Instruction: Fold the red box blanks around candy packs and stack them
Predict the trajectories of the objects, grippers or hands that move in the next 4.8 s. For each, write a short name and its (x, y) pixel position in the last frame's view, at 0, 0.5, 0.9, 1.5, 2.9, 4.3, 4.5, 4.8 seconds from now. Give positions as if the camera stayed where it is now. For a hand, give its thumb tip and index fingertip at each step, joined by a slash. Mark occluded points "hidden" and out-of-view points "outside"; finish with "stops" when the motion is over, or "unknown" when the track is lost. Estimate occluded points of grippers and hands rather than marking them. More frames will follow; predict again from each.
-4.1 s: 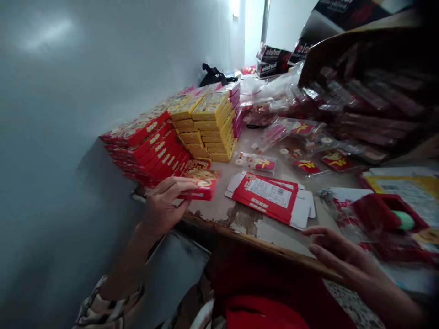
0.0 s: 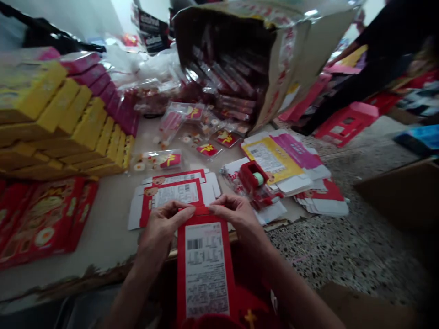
red candy box: (204, 267) (198, 269) (200, 257) (225, 282) (119, 234) (153, 228) (156, 220) (151, 223)
clear plastic candy pack: (158, 162) (158, 162) (158, 162) (158, 162) hidden (174, 175) (157, 189) (135, 208)
left hand: (196, 209)/(190, 212) (195, 224)/(184, 218) (195, 214)/(182, 211) (238, 227)/(225, 227) (77, 270)/(80, 270) (186, 232)/(118, 203) (185, 229)/(124, 195) (182, 231)/(124, 194)
right hand: (206, 209)/(212, 211) (223, 223)/(224, 205) (266, 191)/(268, 196) (279, 206)/(280, 208) unknown

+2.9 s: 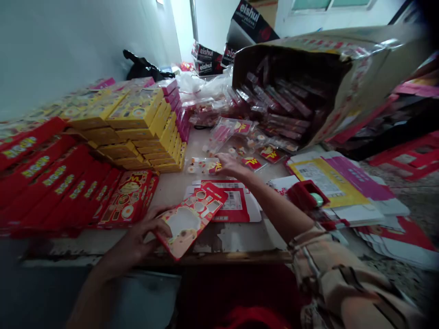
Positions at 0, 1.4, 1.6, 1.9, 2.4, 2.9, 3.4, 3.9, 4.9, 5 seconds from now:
red candy box: (190, 219) (210, 206) (214, 203) (215, 208) (215, 216) (219, 220) (219, 222) (221, 223) (254, 284) (255, 282)
clear plastic candy pack: hidden (262, 173) (245, 183) (222, 196) (213, 193) (221, 203) hidden hidden hidden hidden
left hand: (165, 239)/(165, 240) (250, 233)/(210, 193) (247, 230)/(212, 188) (246, 231)/(209, 187) (205, 213)/(186, 197) (205, 216)/(204, 215) (213, 230)/(207, 223) (215, 219)/(212, 212) (262, 241)/(258, 247) (263, 241)/(258, 247)

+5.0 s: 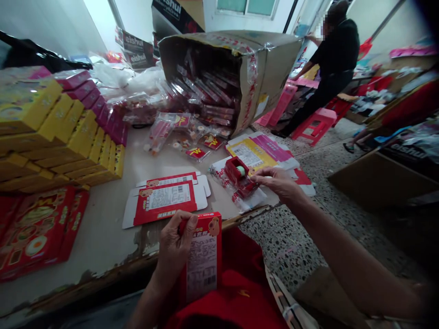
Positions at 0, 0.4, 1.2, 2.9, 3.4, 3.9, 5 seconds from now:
red candy box: (202, 256) (214, 255) (213, 271) (17, 223) stops
red candy box: (165, 200) (165, 200) (165, 200) (172, 200) (182, 223) (178, 228) (196, 248)
left hand: (195, 218)/(194, 225) (211, 215)/(209, 224) (240, 241)/(226, 229) (182, 207)/(188, 192) (195, 233)/(200, 208) (191, 225)/(193, 210) (162, 212)/(165, 212)
right hand: (250, 178)/(253, 182) (257, 192)/(261, 198) (233, 230)/(235, 228) (191, 210)/(200, 196) unknown

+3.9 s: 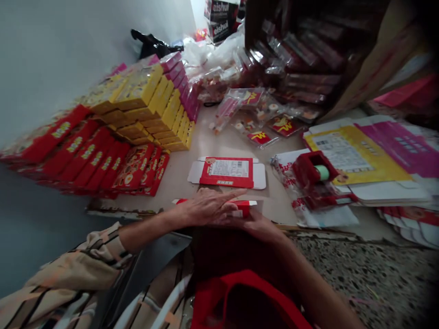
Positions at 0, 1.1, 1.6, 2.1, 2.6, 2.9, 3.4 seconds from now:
red candy box: (223, 207) (236, 235) (232, 231) (231, 229) (241, 231) (243, 227) (262, 239)
left hand: (236, 210)/(241, 196) (213, 188)/(215, 189) (222, 191)/(223, 188) (223, 190)/(223, 195) (243, 187)/(233, 188) (243, 184)/(233, 183) (277, 196)/(267, 197)
right hand: (225, 221)/(221, 214) (246, 197)/(244, 185) (243, 190)/(241, 186) (239, 193)/(244, 195) (345, 187)/(345, 178) (331, 185)/(336, 191) (352, 211)/(350, 218)

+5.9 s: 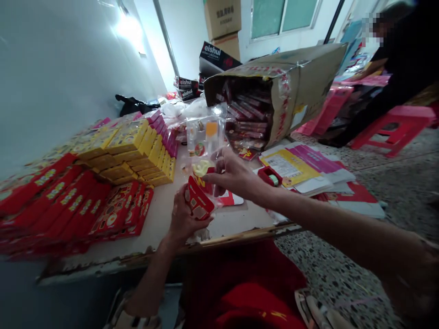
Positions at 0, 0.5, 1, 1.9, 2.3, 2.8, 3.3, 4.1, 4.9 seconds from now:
red candy box: (198, 199) (196, 199) (194, 198) (201, 199) (200, 200) (202, 201) (206, 203) (206, 198) (245, 254)
clear plastic candy pack: (204, 146) (213, 160) (194, 187) (199, 187) hidden hidden hidden hidden hidden
right hand: (202, 178)/(211, 162) (227, 150)/(220, 142) (210, 179)/(204, 171) (208, 186)/(210, 190) (212, 192)/(200, 188) (205, 190)/(202, 187) (212, 197)/(205, 184) (216, 193)/(205, 185) (282, 185)/(286, 190)

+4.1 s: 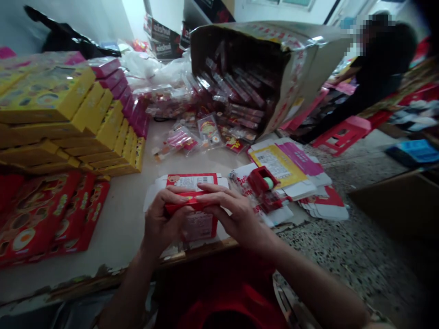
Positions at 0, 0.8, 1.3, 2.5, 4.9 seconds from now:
red candy box: (194, 216) (239, 287) (253, 293) (241, 307) (12, 215)
red candy box: (191, 184) (191, 184) (191, 184) (191, 184) (198, 237)
left hand: (192, 205)/(186, 202) (235, 239)/(228, 246) (260, 241)/(249, 246) outside/(238, 283) (210, 223)/(209, 215)
right hand: (210, 210)/(196, 199) (287, 197)/(287, 201) (294, 212)/(296, 218) (249, 234)/(256, 236) (215, 234)/(207, 225)

